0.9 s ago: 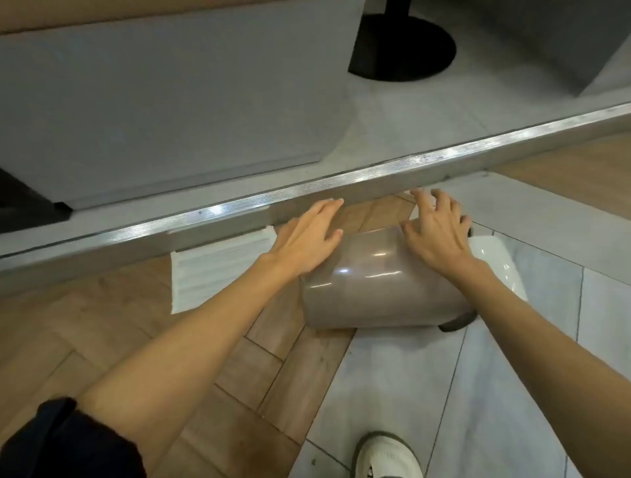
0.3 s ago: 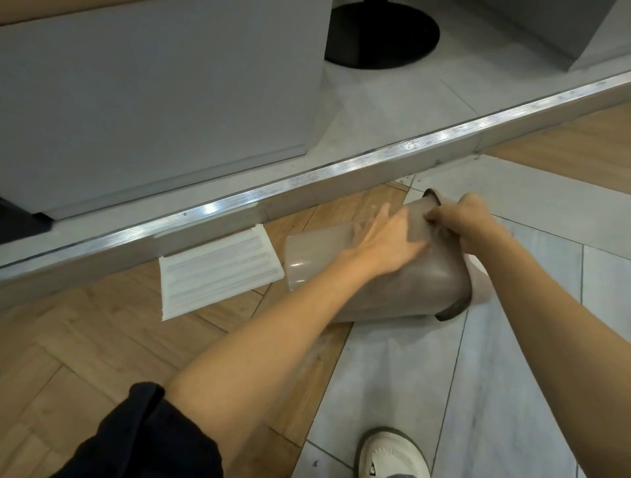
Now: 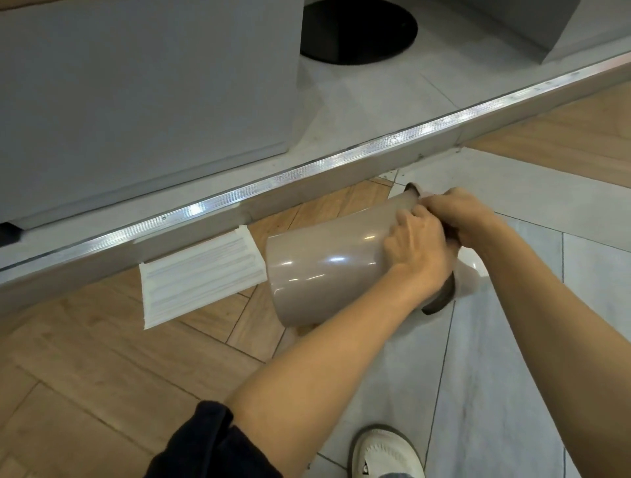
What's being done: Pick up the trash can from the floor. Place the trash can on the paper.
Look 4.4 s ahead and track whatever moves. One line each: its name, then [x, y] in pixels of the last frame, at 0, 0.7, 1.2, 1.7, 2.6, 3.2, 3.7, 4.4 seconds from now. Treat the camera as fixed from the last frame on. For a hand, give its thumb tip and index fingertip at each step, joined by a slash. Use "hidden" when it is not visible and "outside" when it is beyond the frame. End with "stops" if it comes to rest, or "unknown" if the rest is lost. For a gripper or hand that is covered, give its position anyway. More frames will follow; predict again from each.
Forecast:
taupe trash can with white swing lid: [373, 261] [369, 231] [377, 202] [319, 212] [237, 248] [211, 271] [182, 263] [149, 235]
left hand: [451, 230]/[422, 216] [398, 193]/[387, 201] [335, 176]/[326, 186] [251, 227]/[248, 227] [204, 313]/[222, 322] [86, 258]/[138, 259] [118, 302]/[108, 289] [63, 250]/[84, 252]
right hand: [420, 206]/[425, 213] [468, 216]/[463, 243] [462, 146]/[443, 174] [373, 151]/[372, 178] [246, 159]/[262, 179] [244, 152]/[230, 191] [187, 227]/[226, 199] [137, 160]/[181, 159]

